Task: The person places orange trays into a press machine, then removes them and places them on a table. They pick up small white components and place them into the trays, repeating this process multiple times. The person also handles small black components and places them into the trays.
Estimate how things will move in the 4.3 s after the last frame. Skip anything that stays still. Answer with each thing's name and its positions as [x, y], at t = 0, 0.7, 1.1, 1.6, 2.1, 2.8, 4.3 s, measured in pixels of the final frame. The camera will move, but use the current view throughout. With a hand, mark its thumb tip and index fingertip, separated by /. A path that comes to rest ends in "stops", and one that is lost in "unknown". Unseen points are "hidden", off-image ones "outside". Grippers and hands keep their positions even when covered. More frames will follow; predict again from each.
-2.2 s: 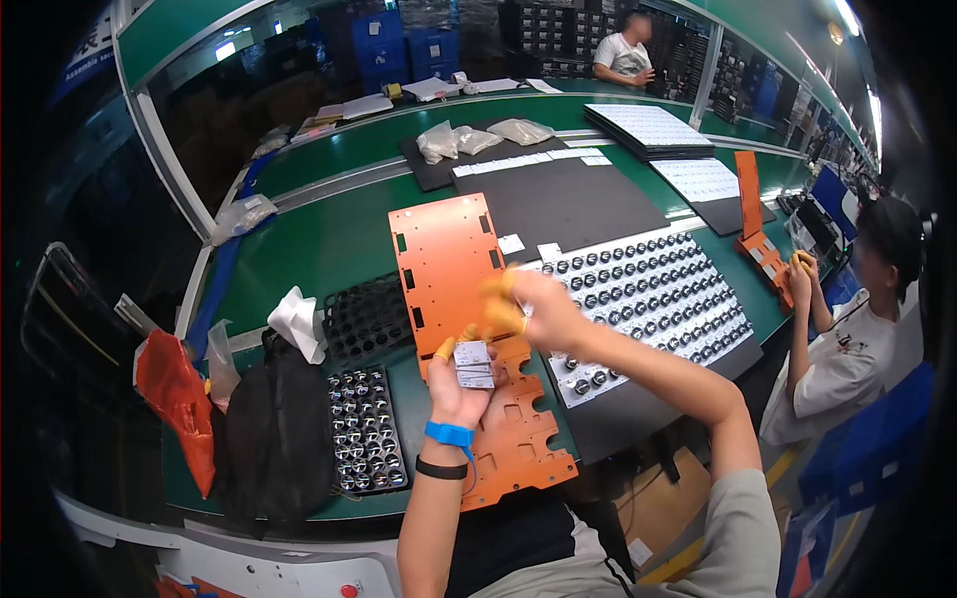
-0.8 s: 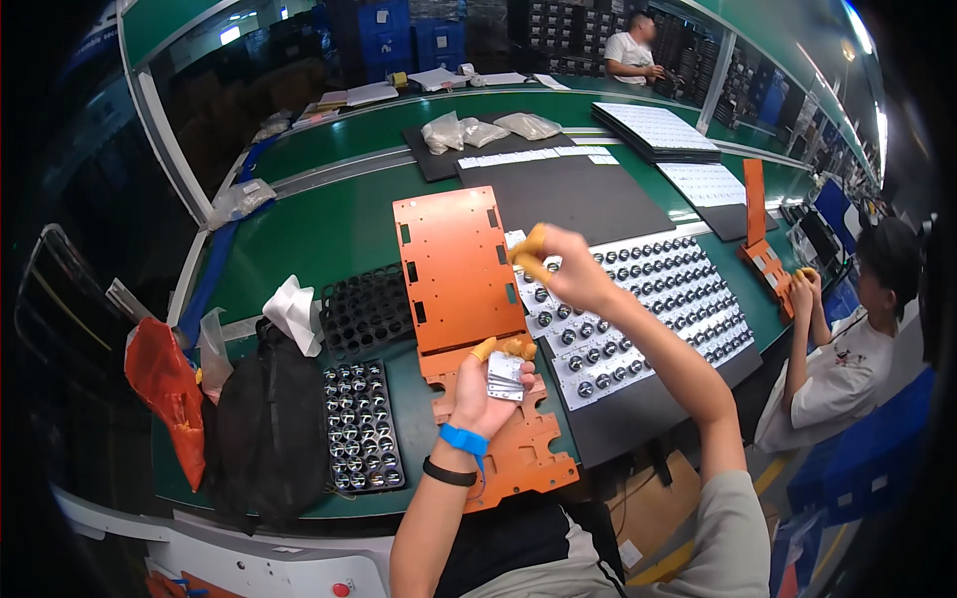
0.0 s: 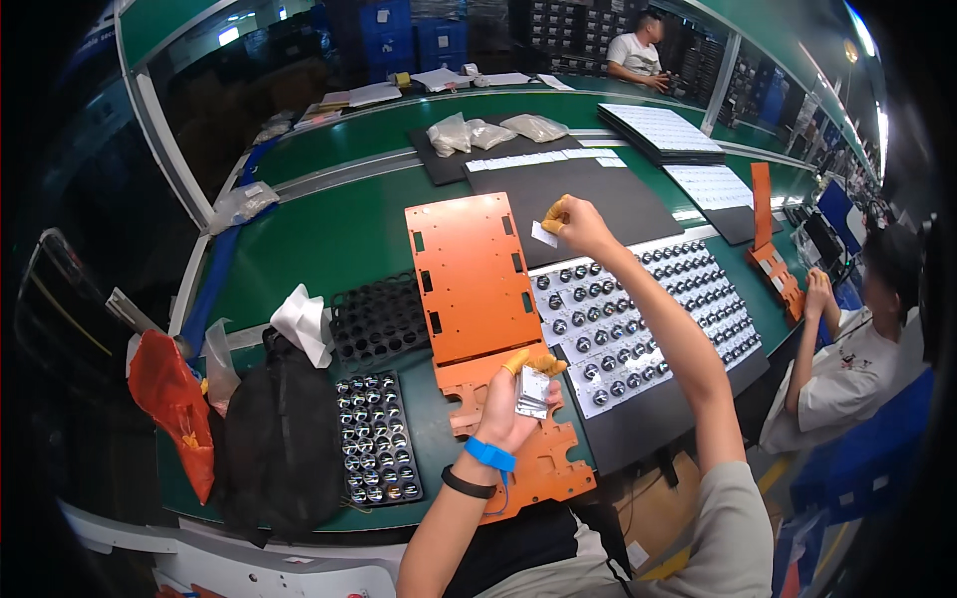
right hand: [548, 228]/[550, 225] [560, 308]/[560, 293] [563, 308]/[564, 294] [567, 302]/[568, 293] [567, 298]/[566, 289] [553, 283]/[549, 274] [564, 328]/[565, 314]

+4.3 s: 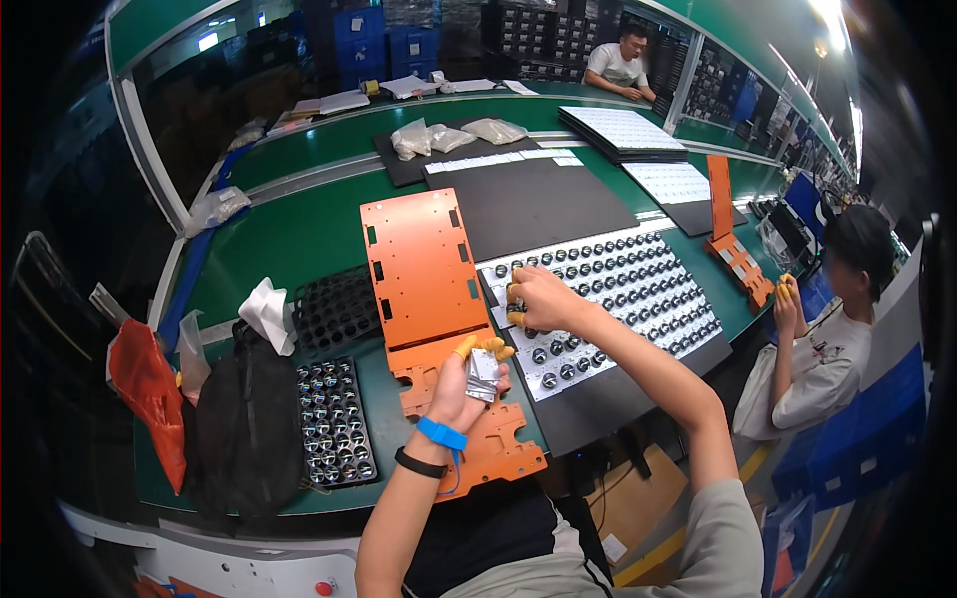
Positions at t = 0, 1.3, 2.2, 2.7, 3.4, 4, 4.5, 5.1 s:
stack of small white plates: [481, 375] [484, 400] [378, 511] [387, 492] [409, 500] [414, 498] [425, 491] [430, 483]
small white square plate: hidden hidden hidden hidden [397, 475] [404, 469] [412, 463] [468, 373]
small round black lens: hidden hidden [341, 367] [377, 445] [416, 462] [415, 457] [423, 451] hidden
left hand: [469, 335]/[497, 343] [466, 361]/[497, 357] [346, 492]/[368, 479] [356, 467]/[383, 451] [376, 467]/[400, 447] [376, 462]/[403, 440] [381, 460]/[416, 434] [404, 458]/[432, 443]
right hand: [515, 317]/[515, 304] [478, 420]/[464, 366] [337, 378]/[348, 365] [385, 457]/[385, 431] [430, 475]/[423, 450] [433, 484]/[407, 443] [436, 469]/[416, 440] [479, 378]/[486, 363]

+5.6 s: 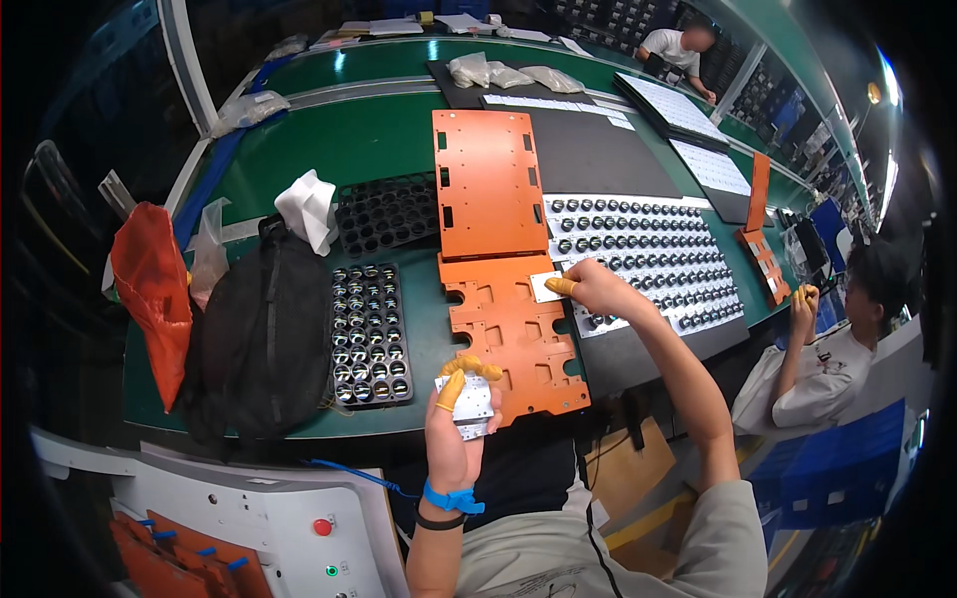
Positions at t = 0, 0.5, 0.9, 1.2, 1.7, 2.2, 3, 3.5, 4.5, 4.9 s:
stack of small white plates: [468, 405] [470, 418] [417, 440] [419, 444] [426, 428] [420, 438] [426, 441] [425, 442] [446, 371] [512, 408]
small white square plate: hidden hidden hidden hidden [423, 411] [461, 415] [468, 410] [466, 415] [558, 320] [546, 363]
small round black lens: hidden hidden [389, 273] [386, 271] [385, 284] [486, 404] [482, 408] [479, 411] [535, 374] [554, 360]
left hand: [450, 376]/[472, 362] [447, 388]/[468, 386] [401, 434]/[410, 407] [393, 432]/[419, 402] [398, 411]/[435, 385] [454, 442]/[432, 382] [481, 440]/[438, 386] [482, 449]/[437, 387] [478, 355]/[464, 332] [524, 372]/[535, 362]
right hand: [548, 282]/[576, 302] [542, 284]/[575, 286] [410, 303]/[427, 290] [382, 281]/[395, 272] [386, 291]/[397, 272] [496, 420]/[476, 386] [498, 423]/[508, 402] [497, 425]/[486, 401] [562, 323]/[569, 334] [561, 368]/[562, 338]

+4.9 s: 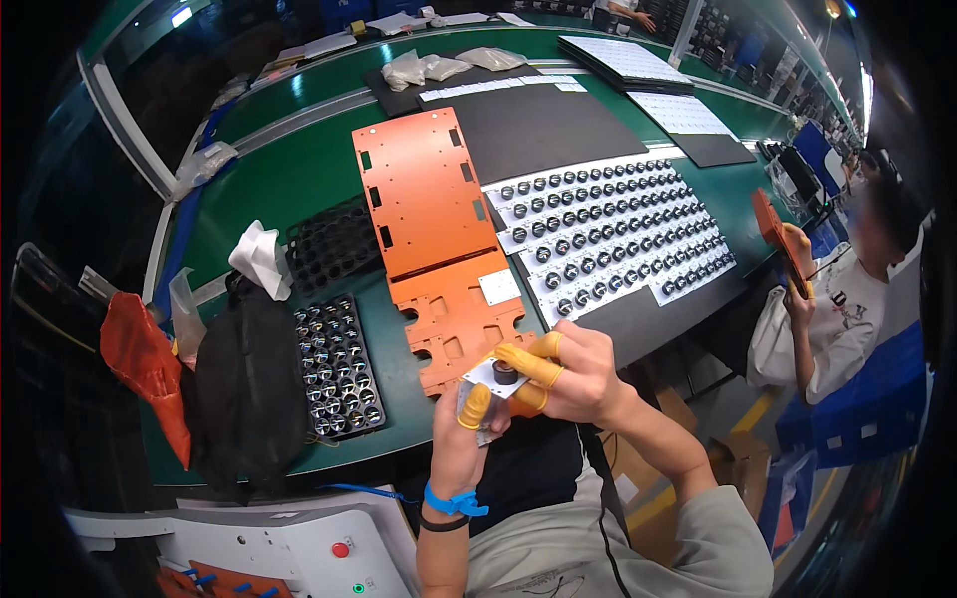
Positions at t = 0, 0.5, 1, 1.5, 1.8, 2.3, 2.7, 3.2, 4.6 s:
stack of small white plates: [481, 419] [459, 391] [472, 361] [464, 352] [471, 357] [461, 367] stops
small white square plate: [495, 377] [508, 342] [514, 327] stops
orange hinged fixture tray: [781, 242] [781, 242] [781, 242] [781, 242] [784, 300] [726, 425] outside outside outside
orange hinged fixture tray: [188, 585] [188, 585] [188, 585] [188, 585] [188, 585] [188, 585] [188, 585] [188, 585] outside
left hand: [480, 386]/[497, 369] [488, 370]/[470, 348] [496, 362]/[472, 328] [490, 355]/[464, 307] [512, 364]/[485, 319] [648, 460]/[601, 368] outside/[305, 593] outside outside
right hand: [523, 373]/[512, 345] [522, 348]/[523, 326] [525, 322]/[545, 332] [746, 337]/[732, 326] [781, 307]/[772, 293] [744, 349]/[731, 327] [507, 554]/[451, 491] [367, 555]/[312, 524] [431, 500]/[376, 476]

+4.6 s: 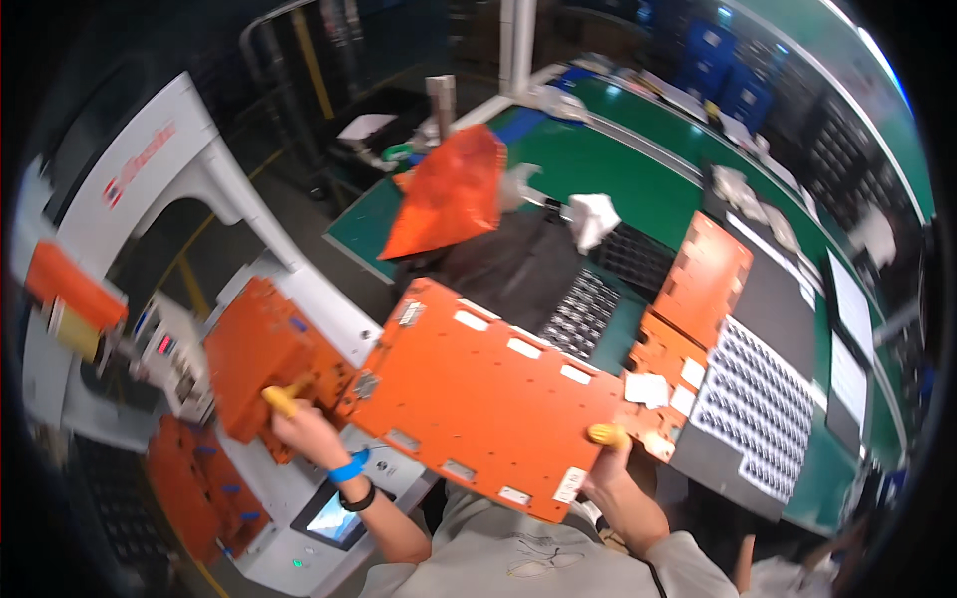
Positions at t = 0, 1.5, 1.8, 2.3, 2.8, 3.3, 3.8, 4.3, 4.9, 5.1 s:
orange hinged fixture tray: [481, 398] [263, 360] [260, 367] [271, 374] [276, 345] stops
orange hinged fixture tray: [257, 356] [185, 532] [192, 531] [190, 532] [219, 501] [546, 425] [685, 544] [678, 593] [837, 466] [837, 466]
left hand: [276, 393]/[298, 392] [233, 572]/[220, 531] [244, 569]/[225, 537] [234, 565]/[206, 540] [239, 519]/[262, 489] [389, 438]/[426, 411] [641, 498]/[664, 512] [659, 534]/[677, 544] [699, 558]/[706, 563] [689, 502]/[693, 498]
right hand: [593, 433]/[566, 395] [297, 358]/[290, 351] [287, 362]/[278, 361] [291, 384]/[287, 397] [402, 465]/[401, 453] [418, 485]/[399, 458] [404, 480]/[393, 452] [394, 451]/[386, 424] [414, 458]/[408, 439] [471, 497]/[474, 479]

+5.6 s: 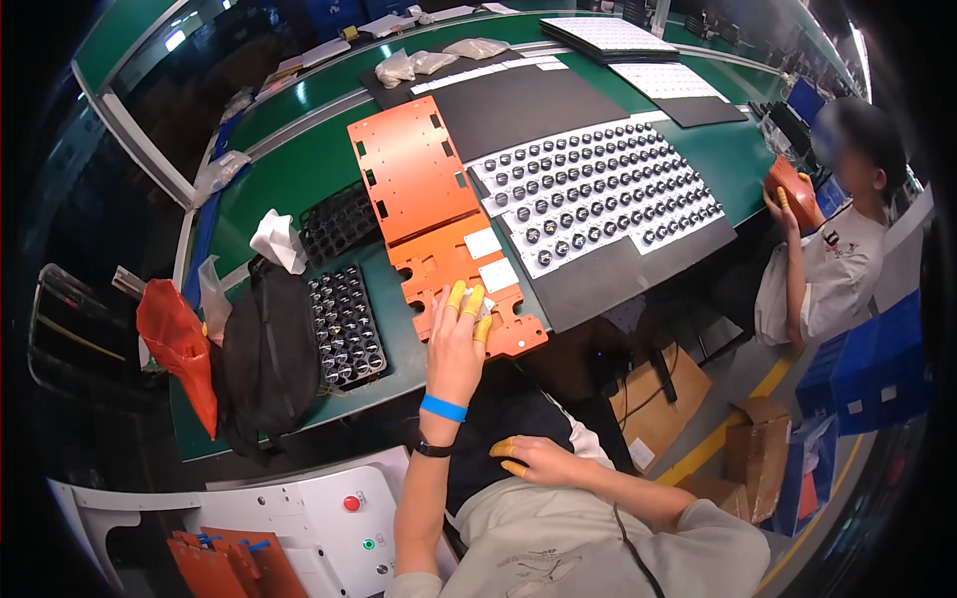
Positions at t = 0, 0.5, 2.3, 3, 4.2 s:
stack of small white plates: [473, 303] [457, 297] [344, 422] [384, 378] [414, 361]
small round black lens: hidden hidden [357, 358] [379, 360] [426, 336]
left hand: [483, 320]/[475, 290] [462, 308]/[452, 286] [324, 422]/[325, 390] [366, 376]/[371, 331] [444, 347]/[410, 312]
right hand: [506, 466]/[498, 453] [500, 462]/[491, 451] [356, 366]/[364, 348] [390, 367]/[384, 351] [426, 342]/[439, 329]

